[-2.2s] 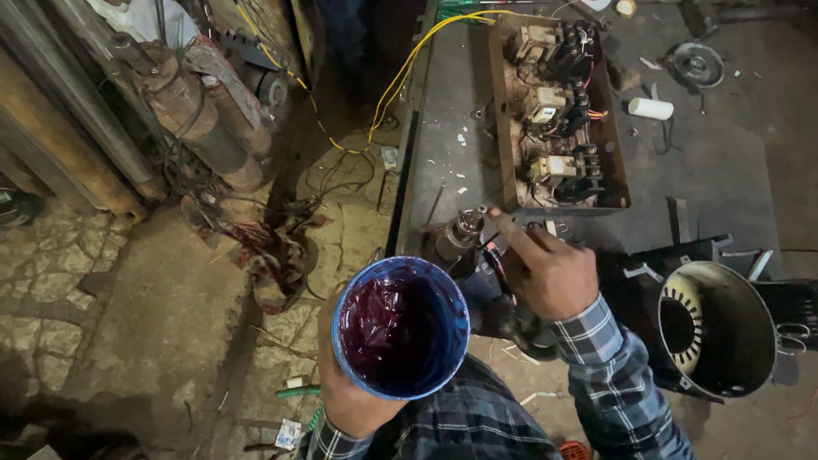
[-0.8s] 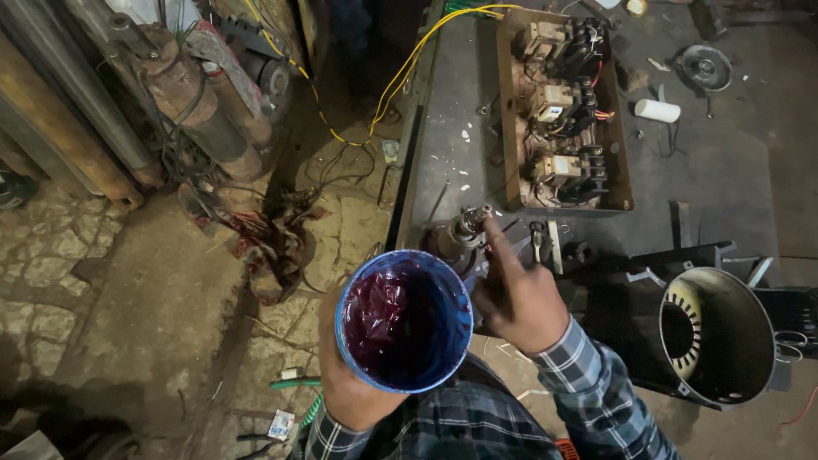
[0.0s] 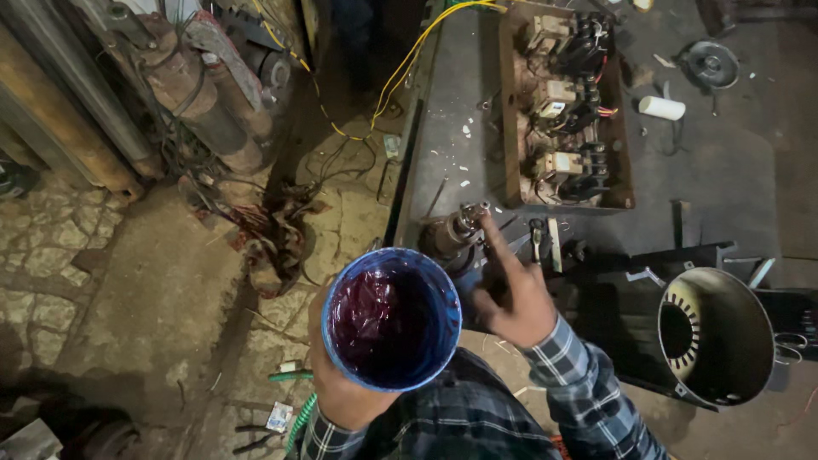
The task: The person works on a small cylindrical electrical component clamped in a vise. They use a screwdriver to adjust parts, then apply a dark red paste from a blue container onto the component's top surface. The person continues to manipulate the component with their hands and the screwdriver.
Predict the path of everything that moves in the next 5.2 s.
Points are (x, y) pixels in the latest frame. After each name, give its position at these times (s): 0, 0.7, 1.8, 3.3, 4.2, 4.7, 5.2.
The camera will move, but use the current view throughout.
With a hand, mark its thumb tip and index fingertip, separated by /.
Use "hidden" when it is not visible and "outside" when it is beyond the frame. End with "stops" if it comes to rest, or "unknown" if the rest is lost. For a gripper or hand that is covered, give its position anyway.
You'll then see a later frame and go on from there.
blue tub of dark red grease: (391, 319) (383, 319) (399, 322) (439, 326) (449, 327) (449, 320) (390, 309)
left hand: (428, 361)/(347, 286) (420, 354)/(336, 290) (430, 356)/(353, 285) (444, 352)/(410, 285) (456, 355)/(422, 286) (461, 358)/(405, 277) (425, 343)/(337, 276)
right hand: (481, 291)/(486, 214) (480, 286)/(485, 209) (483, 278)/(488, 200) (532, 382)/(462, 310) (516, 392)/(470, 317) (530, 401)/(490, 313) (499, 312)/(491, 244)

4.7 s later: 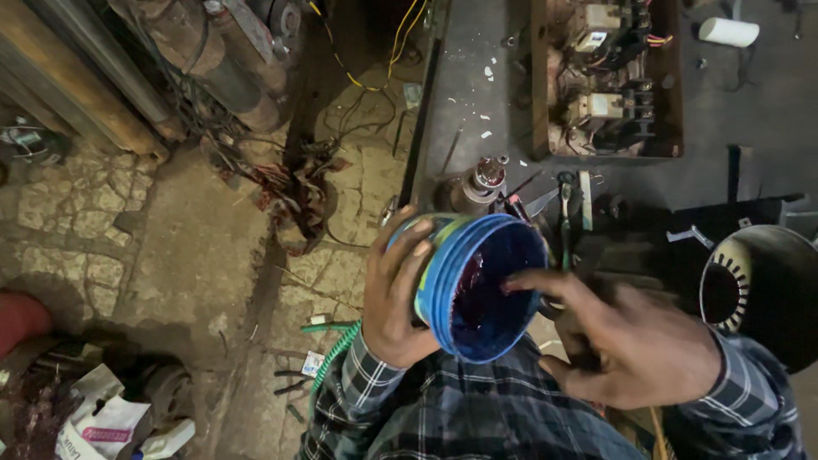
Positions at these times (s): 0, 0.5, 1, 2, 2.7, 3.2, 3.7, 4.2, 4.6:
blue tub of dark red grease: (470, 284) (408, 272) (403, 268) (418, 272) (404, 276) (403, 274) stops
left hand: (484, 322)/(422, 239) (445, 306)/(351, 238) (438, 299)/(343, 237) (441, 292)/(343, 240) (436, 300)/(334, 247) (388, 297)/(345, 242) (425, 299)/(340, 244) (393, 295)/(335, 244) (398, 299)/(336, 242)
right hand: (556, 365)/(516, 275) (525, 273)/(518, 200) (526, 253)/(517, 189) (544, 300)/(516, 263) (542, 240)/(513, 181) (531, 237)/(495, 172) (541, 232)/(510, 173) (545, 242)/(527, 174) (525, 245)/(518, 163)

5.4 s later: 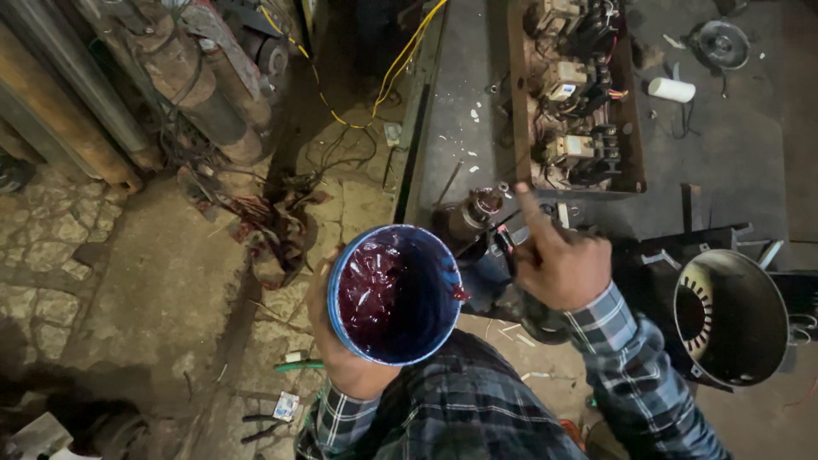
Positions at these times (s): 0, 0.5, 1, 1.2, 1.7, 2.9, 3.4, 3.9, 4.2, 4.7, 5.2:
left hand: (402, 318)/(327, 259) (420, 316)/(335, 262) (419, 317)/(321, 267) (423, 323)/(320, 265) (421, 320)/(328, 263) (423, 317)/(324, 265) (413, 316)/(323, 266) (405, 318)/(319, 270) (382, 321)/(319, 270) (420, 323)/(320, 267) (407, 321)/(324, 266)
right hand: (523, 252)/(523, 187) (523, 248)/(504, 203) (524, 250)/(496, 201) (519, 249)/(489, 201) (521, 242)/(487, 197) (500, 261)/(500, 183) (499, 254)/(496, 183) (495, 243)/(495, 184) (506, 243)/(507, 169) (503, 266)/(507, 187) (502, 263)/(507, 184)

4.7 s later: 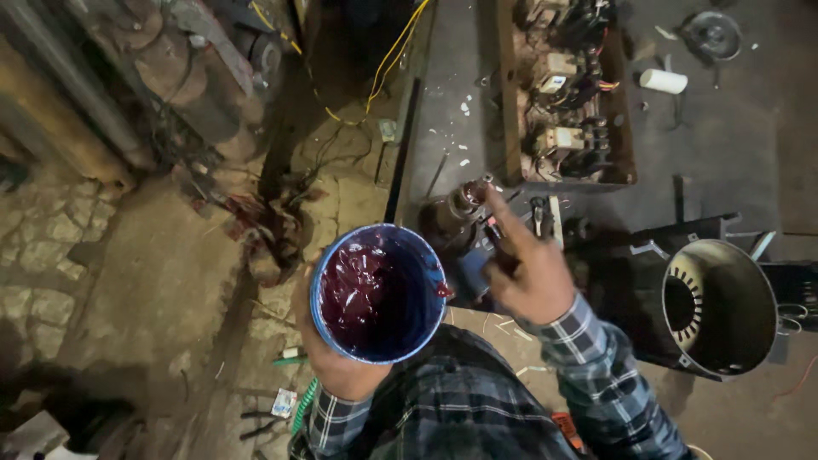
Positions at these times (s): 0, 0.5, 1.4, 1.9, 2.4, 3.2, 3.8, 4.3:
blue tub of dark red grease: (378, 294) (381, 292) (388, 304) (380, 307) (395, 318) (368, 289) (365, 273) hidden
left hand: (414, 322)/(311, 270) (401, 321)/(316, 269) (420, 329)/(327, 275) (401, 334)/(315, 281) (413, 350)/(317, 301) (393, 316)/(301, 264) (362, 295)/(298, 244) unknown
right hand: (496, 263)/(497, 184) (495, 260)/(497, 181) (506, 257)/(506, 183) (506, 234)/(509, 162) (482, 243)/(487, 165) (505, 259)/(487, 183) (523, 265)/(510, 190) (516, 257)/(525, 195)

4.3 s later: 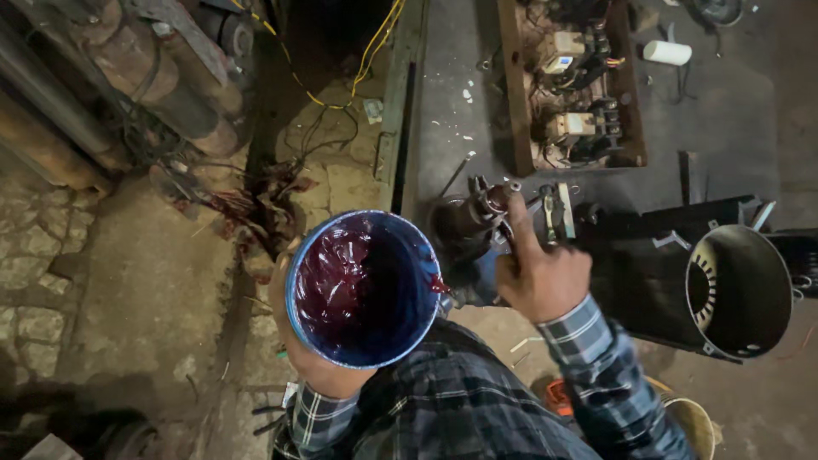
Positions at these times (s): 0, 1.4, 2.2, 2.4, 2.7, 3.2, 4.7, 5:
right hand: (512, 257)/(520, 193) (530, 251)/(516, 193) (493, 259)/(512, 183) (519, 236)/(508, 177) (497, 255)/(493, 181) (496, 249)/(502, 171) (505, 265)/(490, 208) (505, 301)/(478, 269)

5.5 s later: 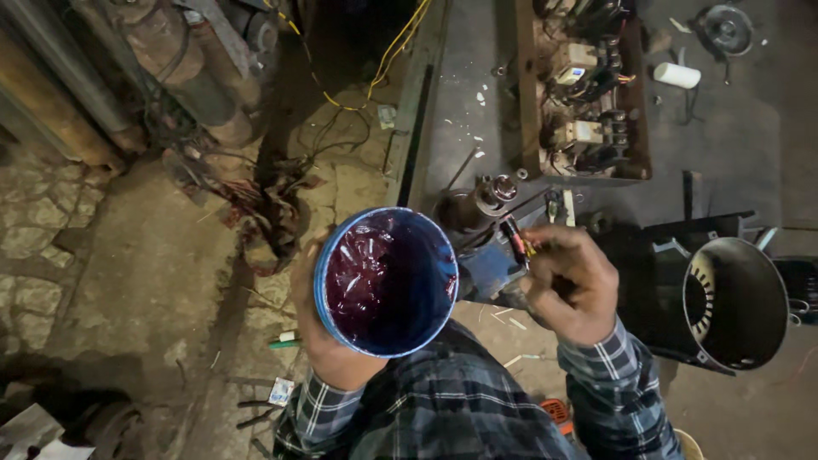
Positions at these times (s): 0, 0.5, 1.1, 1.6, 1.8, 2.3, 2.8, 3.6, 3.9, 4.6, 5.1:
blue tub of dark red grease: (386, 282) (387, 286) (382, 287) (379, 286) (383, 287) (390, 300) (424, 333) (484, 347) (513, 374) (473, 387) outside
left hand: (417, 308)/(319, 247) (417, 310)/(327, 254) (409, 305)/(318, 252) (389, 311)/(314, 249) (403, 316)/(322, 258) (395, 326)/(325, 268) (412, 359)/(353, 289) (501, 374)/(431, 309) (497, 396)/(454, 301) (475, 417)/(454, 315) outside/(730, 377)
right hand: (531, 277)/(538, 229) (533, 238)/(510, 185) (541, 253)/(536, 192) (526, 239)/(531, 163) (527, 239)/(528, 158) (526, 267)/(538, 186) (504, 255)/(524, 174) (565, 344)/(552, 307) (574, 400)/(555, 347) (584, 428)/(606, 386) outside

